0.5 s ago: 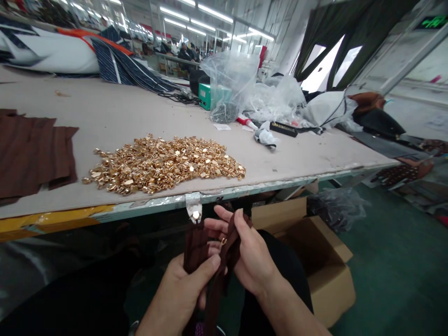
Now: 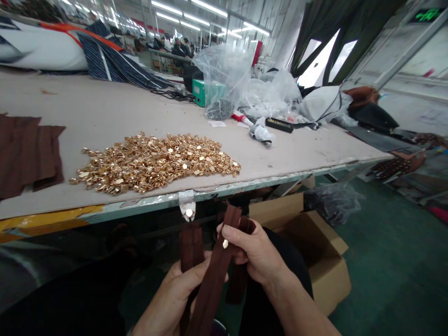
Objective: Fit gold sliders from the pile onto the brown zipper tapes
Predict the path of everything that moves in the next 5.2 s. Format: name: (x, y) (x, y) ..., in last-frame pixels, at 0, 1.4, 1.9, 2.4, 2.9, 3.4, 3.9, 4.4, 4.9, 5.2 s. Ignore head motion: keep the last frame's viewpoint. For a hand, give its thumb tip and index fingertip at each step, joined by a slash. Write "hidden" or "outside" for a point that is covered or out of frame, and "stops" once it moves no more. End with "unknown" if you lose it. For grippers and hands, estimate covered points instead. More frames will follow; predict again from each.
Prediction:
bunch of brown zipper tapes: (191, 250) hidden (172, 252) (158, 244) (144, 235) (149, 227) (150, 219) (152, 215) (152, 214) (149, 211)
brown zipper tape: (218, 266) (213, 257) (202, 241) (187, 247) (194, 249) (192, 242) (191, 239) (189, 238) stops
right hand: (224, 227)/(220, 232) (211, 235)/(210, 231) (205, 206)/(208, 205) (194, 224)/(198, 220) (203, 224)/(196, 229) (199, 220)/(208, 227) (195, 218)/(209, 228) (192, 217)/(206, 224) (190, 215)/(203, 224) (188, 211)/(200, 221)

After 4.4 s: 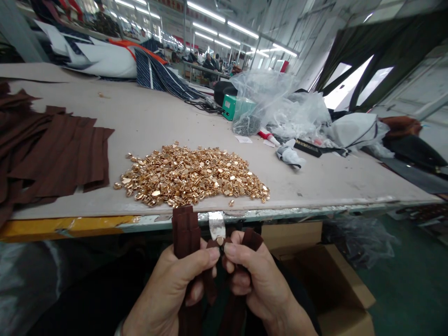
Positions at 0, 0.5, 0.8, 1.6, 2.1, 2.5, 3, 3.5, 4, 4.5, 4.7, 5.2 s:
bunch of brown zipper tapes: (186, 235) (185, 234) (184, 231) (189, 237) (186, 234) (191, 235) (192, 252) (193, 252) (190, 253) (191, 251) stops
brown zipper tape: (221, 271) (221, 271) (221, 267) (220, 265) (220, 257) (220, 251) (245, 210) (250, 226) (241, 233) (241, 234) (244, 235) (246, 249)
left hand: (220, 249)/(212, 267) (220, 246)/(214, 260) (223, 240)/(212, 253) (216, 240)/(211, 263) (211, 231)/(210, 267) (226, 244)/(221, 256) (222, 262)/(221, 271) (220, 262)/(221, 269) (216, 262)/(218, 268) (220, 253)/(224, 270) (223, 250)/(225, 271) (223, 261)/(224, 265)
right hand: (226, 246)/(237, 255) (224, 243)/(234, 254) (223, 239)/(232, 251) (230, 233)/(234, 250) (222, 212)/(230, 226) (218, 214)/(215, 221) (231, 202)/(236, 207) (231, 229)/(235, 225) (216, 246)/(223, 229) (216, 243)/(223, 232) (219, 238)/(223, 236) (223, 246)/(221, 238)

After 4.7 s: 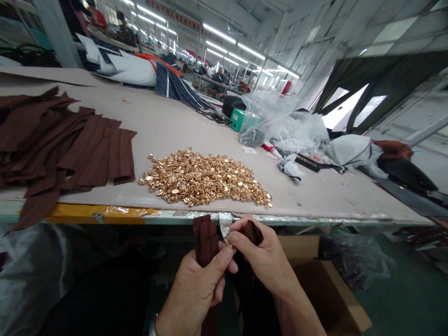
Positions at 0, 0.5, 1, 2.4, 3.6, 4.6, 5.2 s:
bunch of brown zipper tapes: (206, 241) (206, 243) (213, 263) (192, 241) (200, 235) (201, 232) (205, 245)
brown zipper tape: (251, 233) (252, 246) (251, 273) hidden hidden hidden hidden
brown zipper tape: hidden hidden hidden (234, 276) (230, 271) (230, 258) (258, 252)
left hand: (232, 245)/(232, 265) (232, 255)/(231, 260) (232, 275)/(235, 292) (229, 249)/(223, 266) (235, 244)/(224, 260) (224, 232)/(221, 262) (235, 253)/(231, 271)
right hand: (230, 234)/(232, 233) (233, 242)/(230, 236) (223, 281)/(225, 274) (245, 245)/(246, 260) (234, 245)/(242, 251) (232, 221)/(236, 230) (256, 215)/(254, 233)

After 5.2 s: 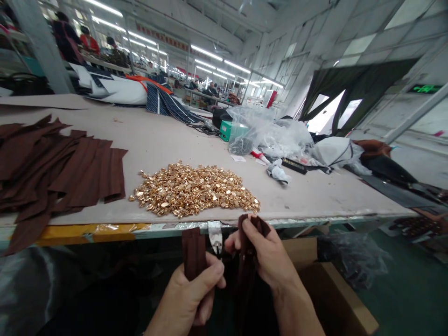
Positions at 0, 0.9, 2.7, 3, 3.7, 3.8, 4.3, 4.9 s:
bunch of brown zipper tapes: (194, 255) (174, 264) (182, 256) (183, 255) (186, 261) (187, 261) (191, 264) (199, 277)
left hand: (223, 260)/(220, 278) (205, 267)/(207, 274) (212, 257)/(210, 270) (211, 258)/(210, 270) (211, 267)/(210, 280) (212, 268)/(211, 280) (216, 273)/(212, 287) (229, 290)/(222, 303)
right hand: (240, 221)/(240, 239) (215, 267)/(211, 264) (220, 213)/(227, 216) (227, 213)/(225, 220) (224, 256)/(222, 257) (223, 260)/(220, 260) (216, 250)/(216, 253) (212, 264)/(217, 251)

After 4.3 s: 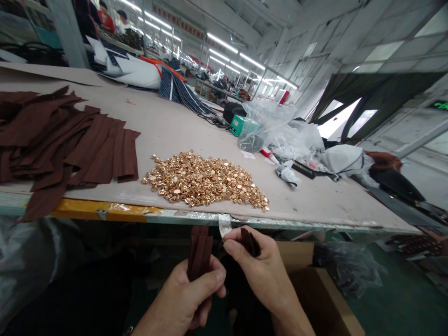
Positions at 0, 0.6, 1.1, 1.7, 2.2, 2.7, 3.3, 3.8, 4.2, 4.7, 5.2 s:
bunch of brown zipper tapes: (200, 253) (208, 266) (204, 253) (202, 258) (199, 248) (194, 232) (199, 228) (201, 226) (200, 227) (202, 229) (206, 228)
brown zipper tape: hidden hidden (224, 280) (222, 294) (228, 289) (226, 282) (225, 275) (226, 273) (226, 274) (229, 270) (229, 271)
left hand: (226, 265)/(220, 278) (238, 283)/(230, 295) (221, 254)/(232, 292) (232, 262)/(221, 272) (228, 258)/(222, 275) (222, 245)/(218, 265) (225, 244)/(221, 263) (229, 242)/(223, 257) (230, 242)/(224, 259) (230, 237)/(223, 254) (228, 230)/(223, 256)
right hand: (227, 243)/(226, 245) (224, 256)/(227, 243) (234, 262)/(238, 262) (232, 264)/(233, 269) (226, 272)/(237, 277) (237, 247)/(244, 256) (234, 245)/(240, 256) (233, 243)/(237, 252) (232, 243)/(238, 252) (235, 231)/(238, 246) (234, 211)/(238, 222)

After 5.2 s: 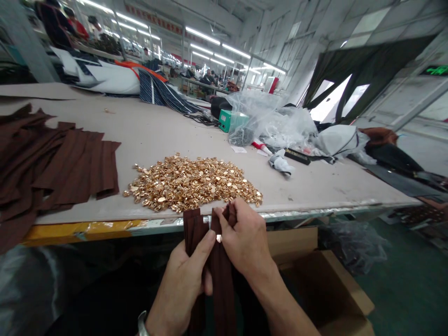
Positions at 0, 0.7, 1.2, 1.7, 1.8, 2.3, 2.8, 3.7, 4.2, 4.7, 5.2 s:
bunch of brown zipper tapes: (195, 233) (191, 249) (188, 249) (200, 257) (196, 257) (195, 246) (197, 265) (186, 254) (183, 238) (187, 235) (185, 232)
brown zipper tape: hidden hidden hidden hidden hidden hidden (215, 282) (219, 295) (219, 287) (219, 282) (218, 278)
gold zipper slider: hidden hidden hidden (221, 268) (220, 264) (215, 242) (218, 239) stops
left hand: (217, 233)/(215, 259) (218, 250)/(217, 276) (214, 252)/(215, 278) (219, 261)/(230, 293) (217, 260)/(225, 288) (217, 250)/(223, 272) (215, 272)/(226, 282) (220, 260)/(215, 275) (216, 248)/(210, 268) (219, 243)/(213, 264) (223, 240)/(216, 253)
right hand: (223, 212)/(228, 223) (229, 203)/(233, 211) (227, 202)/(230, 206) (230, 271)/(223, 269) (232, 269)/(220, 265) (225, 250)/(215, 237) (213, 283)/(225, 288) (217, 277)/(227, 280) (229, 246)/(237, 258) (225, 244)/(231, 258) (224, 238)/(228, 253)

